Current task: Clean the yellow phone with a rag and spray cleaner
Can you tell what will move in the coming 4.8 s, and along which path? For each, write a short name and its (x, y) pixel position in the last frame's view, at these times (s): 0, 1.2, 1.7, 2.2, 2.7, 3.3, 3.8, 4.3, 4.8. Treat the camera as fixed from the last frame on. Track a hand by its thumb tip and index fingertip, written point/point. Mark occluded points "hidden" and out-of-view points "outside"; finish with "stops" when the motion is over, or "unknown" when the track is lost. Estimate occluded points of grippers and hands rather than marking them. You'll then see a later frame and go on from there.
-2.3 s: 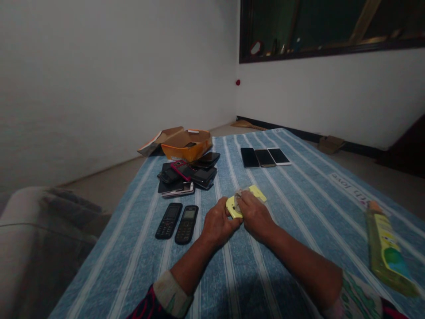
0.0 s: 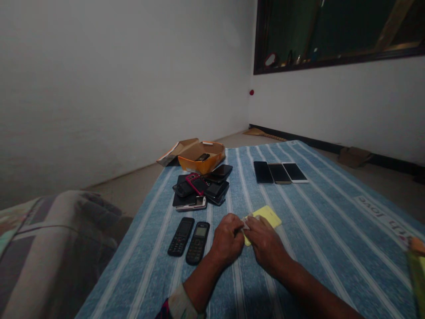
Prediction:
small grey rag: (245, 223) (241, 229) (244, 220) (247, 224) (259, 217) (262, 213) (242, 218) (263, 212) (247, 231)
left hand: (238, 233)/(246, 236) (246, 242)/(244, 212) (246, 243)/(244, 213) (247, 244)/(243, 214) (247, 245)/(244, 214) (244, 245)/(242, 214) (241, 242)/(242, 211) (243, 246)/(241, 213) (243, 246)/(245, 217)
right hand: (253, 237)/(240, 235) (250, 242)/(237, 236) (253, 234)/(241, 225) (256, 241)/(242, 230) (265, 236)/(252, 224) (268, 231)/(254, 219) (247, 228)/(239, 220) (267, 227)/(255, 215) (254, 247)/(244, 237)

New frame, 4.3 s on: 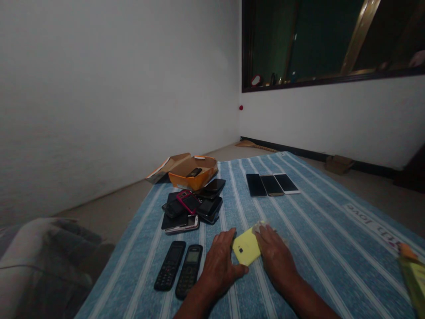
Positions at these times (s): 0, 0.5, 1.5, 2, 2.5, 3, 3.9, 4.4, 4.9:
small grey rag: (260, 229) (245, 251) (244, 256) (236, 245) (235, 238) (262, 221) (269, 238) (249, 256) (269, 230)
left hand: (242, 270)/(237, 231) (241, 270)/(242, 236) (235, 268)/(241, 236) (235, 266)/(238, 233) (237, 267)/(237, 231) (240, 272)/(240, 238) (245, 271)/(244, 248) stops
right hand: (266, 245)/(252, 232) (253, 270)/(241, 259) (251, 275)/(240, 264) (240, 256)/(232, 251) (240, 244)/(234, 243) (264, 229)/(258, 227) (276, 253)/(265, 239) (255, 276)/(243, 262) (274, 240)/(266, 235)

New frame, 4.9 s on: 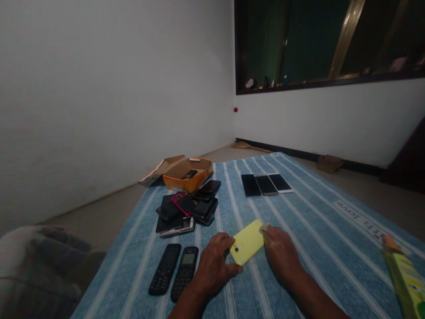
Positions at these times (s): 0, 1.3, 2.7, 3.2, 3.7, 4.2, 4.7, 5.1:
small grey rag: (264, 229) (239, 245) (237, 252) (236, 254) (229, 258) (227, 253) (224, 246) (226, 237)
left hand: (238, 270)/(239, 249) (236, 268)/(236, 248) (238, 268)/(237, 247) (234, 273)/(235, 245) (227, 271)/(234, 242) (225, 266)/(234, 241) (224, 260)/(229, 233) (228, 260)/(228, 229)
right hand: (269, 239)/(261, 235) (244, 258)/(234, 250) (234, 263)/(237, 267) (235, 264)/(238, 268) (229, 266)/(233, 271) (229, 264)/(227, 268) (227, 250)/(222, 249) (231, 239)/(227, 240)

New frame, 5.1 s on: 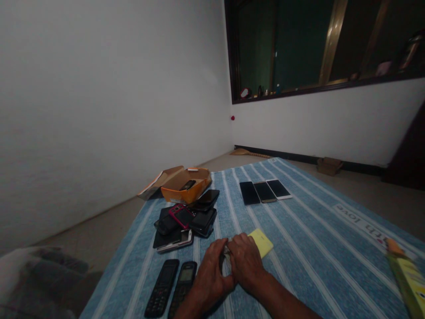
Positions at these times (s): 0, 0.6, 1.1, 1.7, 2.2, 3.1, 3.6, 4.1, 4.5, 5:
small grey rag: (227, 249) (230, 245) (230, 243) hidden hidden (253, 232) (250, 231) (238, 239) (252, 229) (258, 230)
left hand: (229, 274)/(228, 241) (234, 271)/(228, 238) (233, 271)/(229, 239) (235, 271)/(227, 235) (235, 277)/(229, 235) (236, 278)/(233, 241) (238, 279)/(237, 245) (238, 279)/(232, 239) (239, 278)/(236, 245) (239, 275)/(239, 253)
right hand: (232, 252)/(228, 253) (230, 252)/(226, 251) (229, 254)/(226, 254) (229, 256)/(224, 254) (244, 245)/(236, 245) (259, 233)/(250, 232) (254, 235)/(247, 234) (247, 241)/(239, 241) (260, 232)/(252, 230) (264, 230)/(259, 230)

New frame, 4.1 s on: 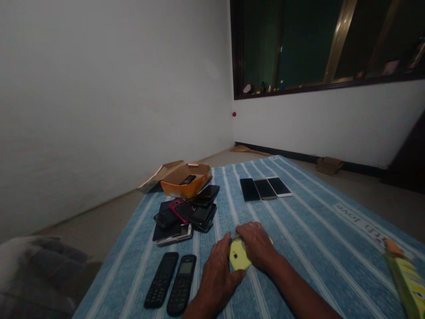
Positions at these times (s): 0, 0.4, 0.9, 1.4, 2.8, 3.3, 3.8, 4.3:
yellow smartphone: (250, 247) (250, 248) (251, 246) (250, 246) (247, 242) (244, 240) (241, 235) (240, 234)
small grey rag: (237, 235) (251, 226) (257, 226) (256, 227) (262, 230) (256, 219) (239, 227) (232, 233)
left hand: (236, 273)/(231, 234) (237, 273)/(234, 241) (237, 269)/(237, 249) (237, 270)/(238, 253) (236, 259)/(238, 259) (232, 254)/(235, 256) (228, 248)/(236, 255) (229, 249)/(237, 246)
right hand: (246, 237)/(237, 237) (259, 228)/(250, 226) (263, 226)/(258, 226) (263, 228)/(257, 226) (267, 226)/(259, 225) (260, 226)/(251, 221) (240, 238)/(233, 232) (233, 247)/(226, 240)

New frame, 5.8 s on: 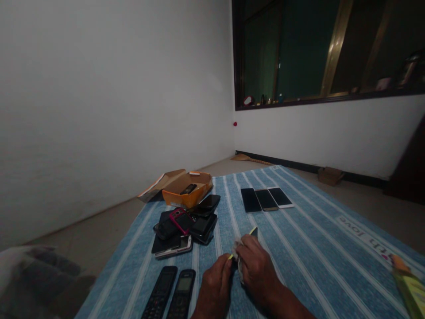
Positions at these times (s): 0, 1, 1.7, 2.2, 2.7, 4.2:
small grey rag: (239, 254) (240, 251) (239, 251) (253, 238) (239, 250) (259, 248)
right hand: (242, 252)/(233, 257) (246, 251)/(233, 245) (246, 254)/(232, 245) (259, 238)/(246, 229) (247, 253)/(233, 243) (260, 235)/(252, 224)

